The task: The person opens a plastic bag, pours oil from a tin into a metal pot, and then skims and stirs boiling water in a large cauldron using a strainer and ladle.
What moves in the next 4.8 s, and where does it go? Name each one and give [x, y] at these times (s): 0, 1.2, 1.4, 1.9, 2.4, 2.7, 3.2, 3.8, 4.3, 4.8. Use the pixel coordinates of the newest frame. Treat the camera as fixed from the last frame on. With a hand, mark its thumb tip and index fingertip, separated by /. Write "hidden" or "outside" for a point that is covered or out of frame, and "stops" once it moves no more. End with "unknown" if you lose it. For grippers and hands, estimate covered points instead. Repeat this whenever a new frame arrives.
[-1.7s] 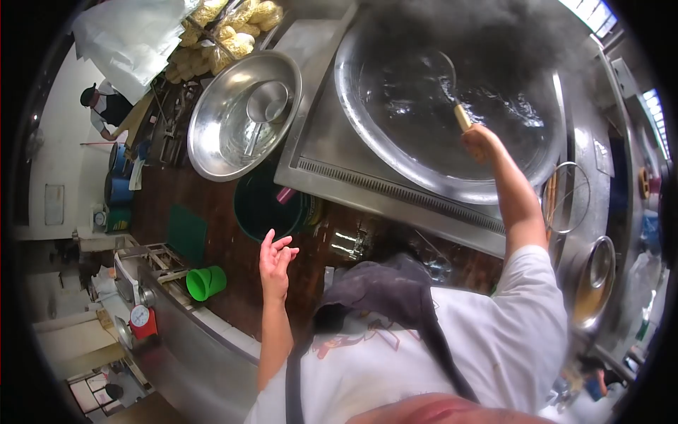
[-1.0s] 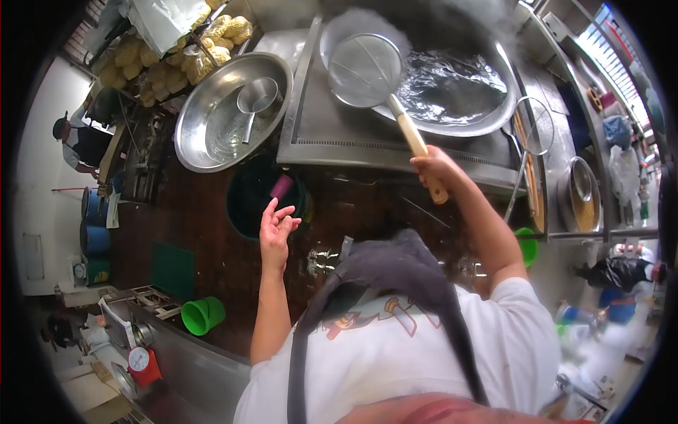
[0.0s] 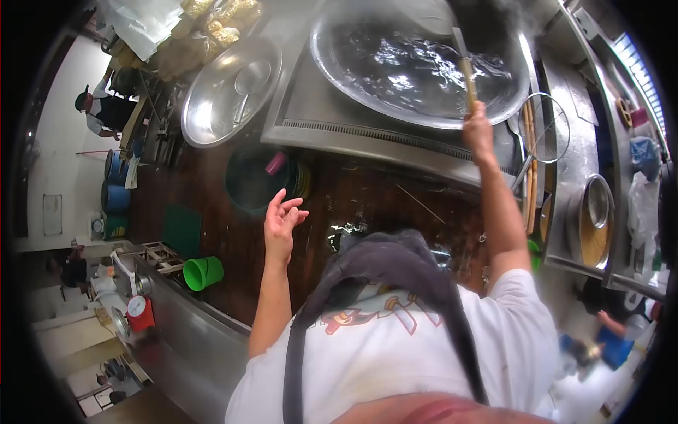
mesh strainer with wooden handle: [453, 30] [330, 82] [308, 85] [330, 48] [486, 13] [460, 23] [399, 39] [331, 75] [309, 102] [325, 52]
left hand: [293, 208]/[285, 190] [229, 203]/[228, 188] [225, 202]/[225, 187] [238, 172]/[238, 160] [267, 137]/[263, 131] [270, 142]/[265, 137] [259, 155]/[257, 146] [234, 202]/[235, 190] [251, 198]/[254, 184] [289, 157]/[290, 145]
right hand: [475, 110]/[474, 108] [348, 161]/[355, 161] [340, 183]/[350, 175] [383, 150]/[387, 133] [498, 64]/[504, 64] [472, 59]/[473, 62] [422, 85]/[425, 87] [351, 150]/[358, 152] [360, 190]/[366, 180] [391, 146]/[395, 131]

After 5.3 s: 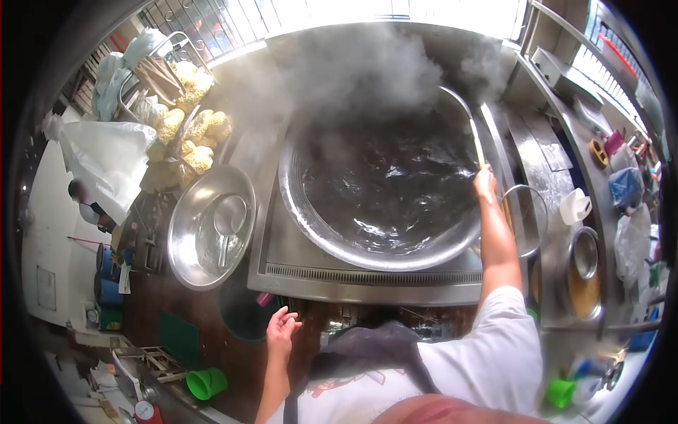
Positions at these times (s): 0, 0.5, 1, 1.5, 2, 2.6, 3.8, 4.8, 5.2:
mesh strainer with wooden handle: [466, 112] [414, 156] [367, 215] [280, 266] [266, 253] [371, 130] [363, 167] [295, 265] [297, 264]
left hand: [291, 319]/[287, 308] [295, 314]/[291, 303] [277, 336]/[275, 323] [245, 363]/[244, 352] [233, 361]/[234, 351] [262, 320]/[264, 310] [284, 312]/[284, 303] [256, 368]/[258, 358] [273, 363]/[275, 353]
right hand: [480, 173]/[485, 169] [440, 199]/[442, 198] [396, 273]/[396, 271] [318, 340]/[326, 338] [330, 344]/[332, 336] [409, 238]/[419, 226] [401, 214]/[403, 213] [347, 353]/[353, 341] [359, 339]/[361, 327]

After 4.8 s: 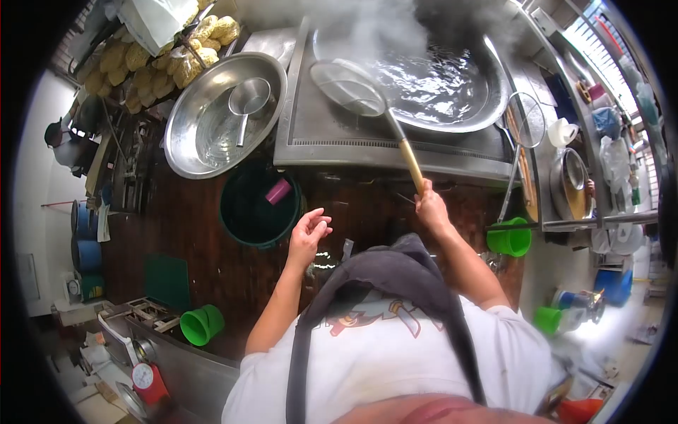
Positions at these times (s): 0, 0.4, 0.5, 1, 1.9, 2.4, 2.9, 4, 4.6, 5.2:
mesh strainer with wooden handle: [368, 100] [354, 112] [350, 100] [469, 29] [441, 90] [400, 91] [340, 118] [524, 126] stops
left hand: [324, 222]/[323, 211] [348, 209]/[345, 199] [357, 200]/[354, 190] [398, 170]/[389, 163] [386, 191]/[381, 180] [335, 240]/[333, 228] [341, 248]/[337, 235] [454, 207]/[448, 197] [461, 207]/[455, 197] [401, 199]/[394, 188]
right hand: [420, 194]/[425, 180] [421, 187]/[422, 174] [426, 179]/[426, 165] [492, 81]/[493, 79] [468, 144]/[470, 145] [424, 172]/[427, 174] [416, 197]/[413, 183] [515, 182]/[519, 179] [508, 191]/[521, 179] [505, 185]/[518, 172]

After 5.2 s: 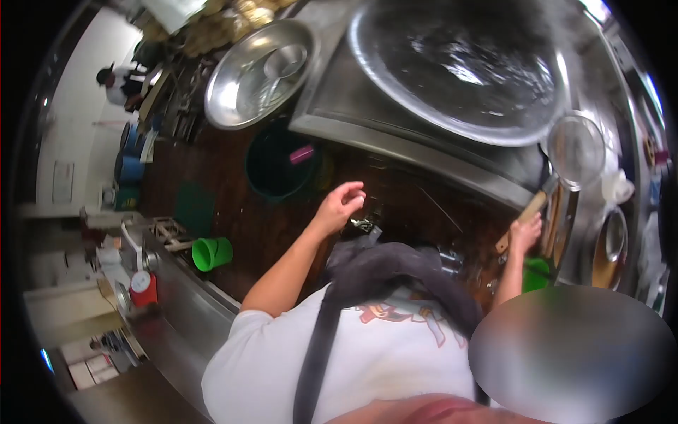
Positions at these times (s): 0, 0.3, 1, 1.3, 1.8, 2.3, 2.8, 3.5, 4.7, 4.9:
steel dipper ladle: [283, 63] [283, 63] [235, 73] [197, 130] [259, 167] [255, 159] [247, 115] [276, 87] [272, 129] [265, 121]
left hand: [359, 197]/[360, 184] [271, 114]/[268, 109] [241, 98]/[244, 96] [215, 165]/[216, 166] [266, 193]/[261, 191] [257, 194]/[259, 192] [240, 167]/[246, 159] [267, 125]/[264, 121] [273, 162]/[268, 166] [254, 153]/[261, 153]
right hand: [519, 221]/[540, 212] [478, 197]/[493, 182] [354, 197]/[358, 187] [344, 191]/[346, 183] [347, 200]/[349, 192] [365, 216]/[370, 208] [404, 231]/[407, 222] [436, 261]/[441, 253] [426, 256]/[431, 248] [430, 257]/[435, 248]

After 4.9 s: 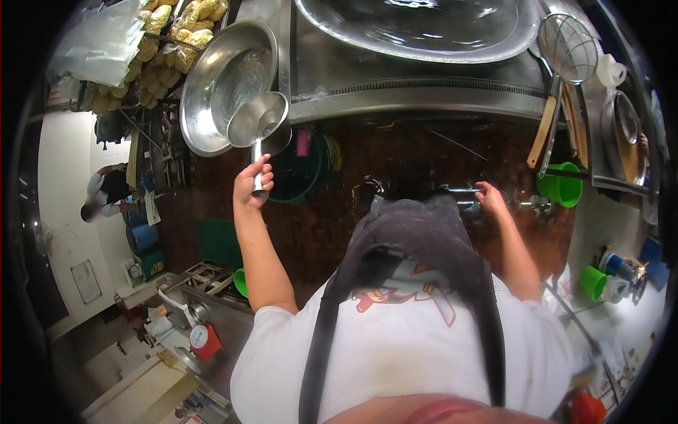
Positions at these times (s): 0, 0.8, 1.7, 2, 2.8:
steel dipper ladle: [257, 121] [265, 63] hidden hidden hidden
left hand: [260, 159]/[268, 156] [288, 119]/[271, 111] [506, 99]/[492, 49] [421, 144]/[408, 124] [388, 210]/[377, 203]
right hand: [476, 194]/[477, 184] [450, 196]/[453, 185] [559, 74]/[564, 68] unknown

